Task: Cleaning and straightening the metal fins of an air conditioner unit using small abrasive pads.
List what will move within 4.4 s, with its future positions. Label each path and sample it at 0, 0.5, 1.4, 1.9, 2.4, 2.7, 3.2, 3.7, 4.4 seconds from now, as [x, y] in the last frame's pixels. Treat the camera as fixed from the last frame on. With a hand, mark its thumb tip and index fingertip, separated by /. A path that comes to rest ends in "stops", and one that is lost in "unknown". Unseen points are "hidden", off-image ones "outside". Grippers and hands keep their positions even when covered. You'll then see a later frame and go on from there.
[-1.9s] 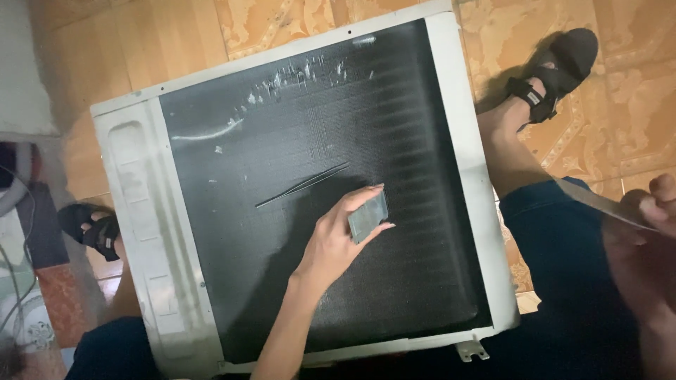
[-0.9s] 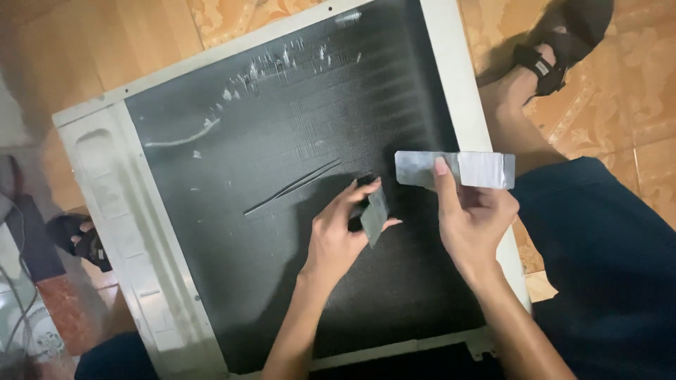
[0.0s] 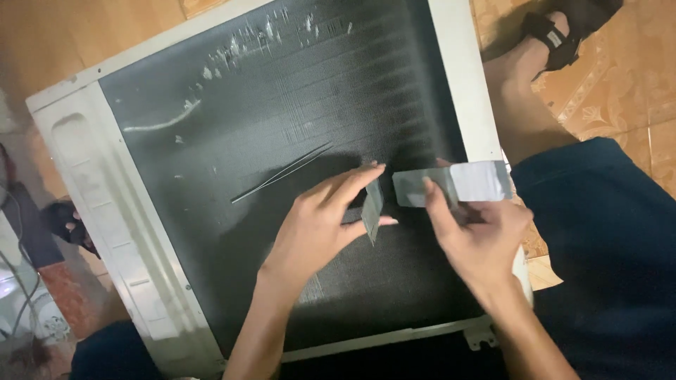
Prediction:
metal strip with white tape: [451, 184] [433, 190] [430, 196] [428, 195] [434, 195] [433, 181] [433, 178] [427, 181] [408, 188]
left hand: [389, 225]/[379, 167] [382, 216]/[365, 159] [383, 217]/[366, 163] stops
right hand: [430, 187]/[441, 166] [414, 190]/[423, 175] [411, 195]/[420, 178] [408, 194]/[419, 175] [414, 191]/[426, 173] [414, 178]/[423, 159] [415, 176]/[420, 164] [409, 176]/[418, 157] [402, 188]/[405, 161]

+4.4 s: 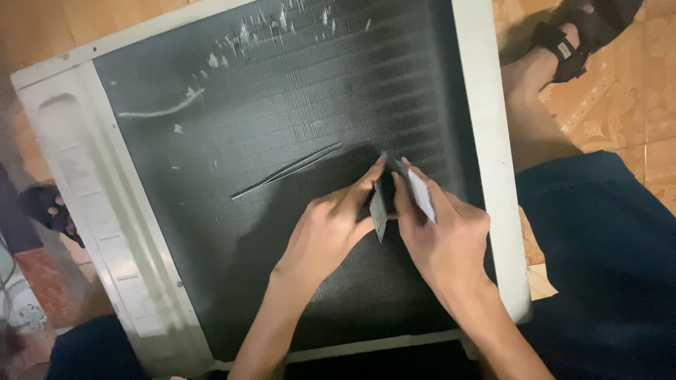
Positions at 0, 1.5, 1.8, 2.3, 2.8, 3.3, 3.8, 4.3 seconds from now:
metal strip with white tape: [413, 188] [443, 183] [433, 180] [419, 187] [400, 191] [403, 201] [405, 203] [410, 203]
left hand: [384, 215]/[377, 163] [390, 203]/[375, 175] [388, 200]/[375, 173] [386, 197]/[377, 179] [382, 212]/[381, 182] [384, 216]/[382, 182] [387, 216]/[381, 182] [386, 221]/[384, 180]
right hand: [407, 188]/[411, 161] [415, 169]/[426, 201] [410, 169]/[422, 204] [399, 174]/[412, 199] [395, 189]/[401, 215] [398, 199]/[404, 223] [403, 205]/[404, 224] [406, 218]/[413, 211]

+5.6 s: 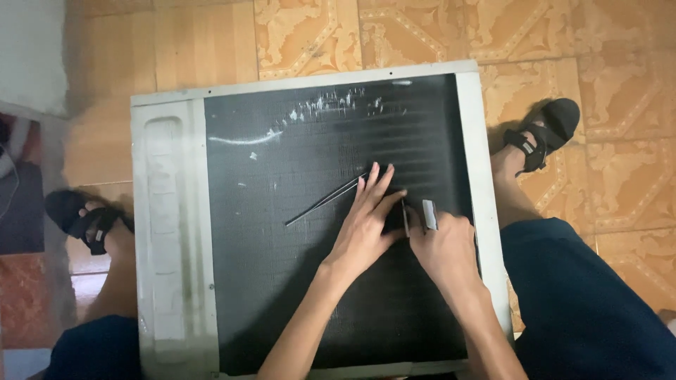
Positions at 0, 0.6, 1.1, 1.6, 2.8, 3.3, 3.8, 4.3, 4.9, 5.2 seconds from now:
plain grey metal strip: [406, 217] [409, 217] [414, 221] [410, 213] [387, 219] [387, 221] [394, 220] [408, 221] [276, 207] [286, 226]
metal strip with white tape: [427, 214] [423, 208] [427, 208] [432, 204] [467, 201] [467, 207] [457, 210] [454, 208] [470, 208] [457, 213]
left hand: [404, 232]/[403, 194] [405, 236]/[407, 192] [406, 230]/[405, 195] [403, 223]/[400, 194] [398, 226]/[388, 198] [402, 225]/[393, 192] [405, 225]/[395, 194] [405, 224]/[397, 191] [314, 216]/[285, 183] [319, 234]/[297, 209]
right hand: [417, 212]/[427, 237] [410, 213]/[425, 247] [413, 218]/[425, 248] [419, 211]/[433, 247] [449, 206]/[459, 188] [442, 204]/[447, 193] [436, 204]/[437, 212] [433, 202]/[430, 211] [448, 207]/[449, 204] [434, 210]/[432, 223]

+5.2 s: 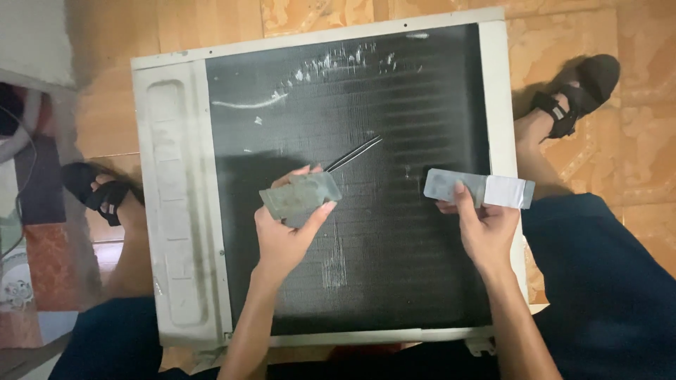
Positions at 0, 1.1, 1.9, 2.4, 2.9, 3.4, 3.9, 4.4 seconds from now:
plain grey metal strip: [300, 195] [401, 191] [409, 191] [417, 185] [420, 184] [414, 182] [405, 190] [379, 186]
metal strip with white tape: [478, 189] [486, 186] [466, 187] [455, 189] [440, 186] [477, 173] [488, 176] [495, 177]
left hand: [334, 205]/[312, 179] [415, 202]/[405, 168] [418, 199]/[409, 163] [421, 208]/[410, 145] [424, 208]/[431, 164] [419, 204]/[421, 156] [413, 207]/[423, 178] [394, 165]/[377, 180]
right hand: [455, 186]/[452, 199] [462, 181]/[455, 187] [441, 179]/[439, 196] [430, 173]/[442, 208] [433, 191]/[430, 196] [460, 178]/[460, 173] [466, 170]/[465, 174] [473, 172]/[474, 169]

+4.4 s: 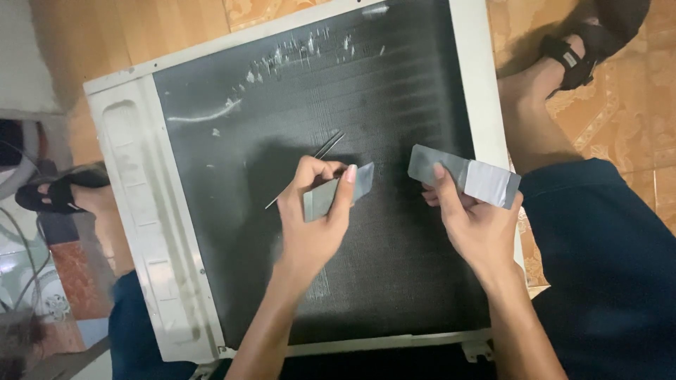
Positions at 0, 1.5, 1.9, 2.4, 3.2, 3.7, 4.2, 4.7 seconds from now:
plain grey metal strip: [337, 193] [346, 185] [347, 183] [347, 183] [349, 185] [354, 186] stops
metal strip with white tape: [464, 175] [431, 184] [434, 185] [432, 185] [411, 182] [413, 187] [423, 185] [448, 172]
left hand: [351, 171]/[335, 188] [349, 168]/[363, 154] stops
right hand: [439, 171]/[443, 166] [409, 184]/[410, 185] [410, 177]/[413, 201] [410, 184]/[410, 186] [387, 171]/[397, 201] [392, 179]/[391, 206] [395, 177]/[407, 200] [430, 176]/[435, 190]

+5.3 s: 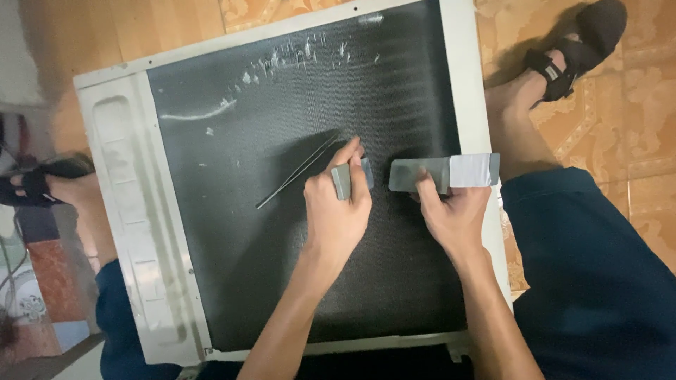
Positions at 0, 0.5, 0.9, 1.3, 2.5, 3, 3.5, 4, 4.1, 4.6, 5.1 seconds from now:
metal strip with white tape: [445, 172] [427, 171] [415, 172] [397, 185] [420, 167] [411, 169] [410, 169] [407, 168] [407, 168] [402, 165] [412, 165]
right hand: [428, 172]/[430, 186] [406, 167]/[413, 179] [393, 164]/[408, 190] [380, 173]/[394, 205] [408, 167]/[417, 190] [393, 164]/[411, 197] [394, 167]/[411, 196] [391, 165]/[413, 200] [391, 164]/[411, 202] [380, 164]/[401, 202] [393, 165]/[409, 201]

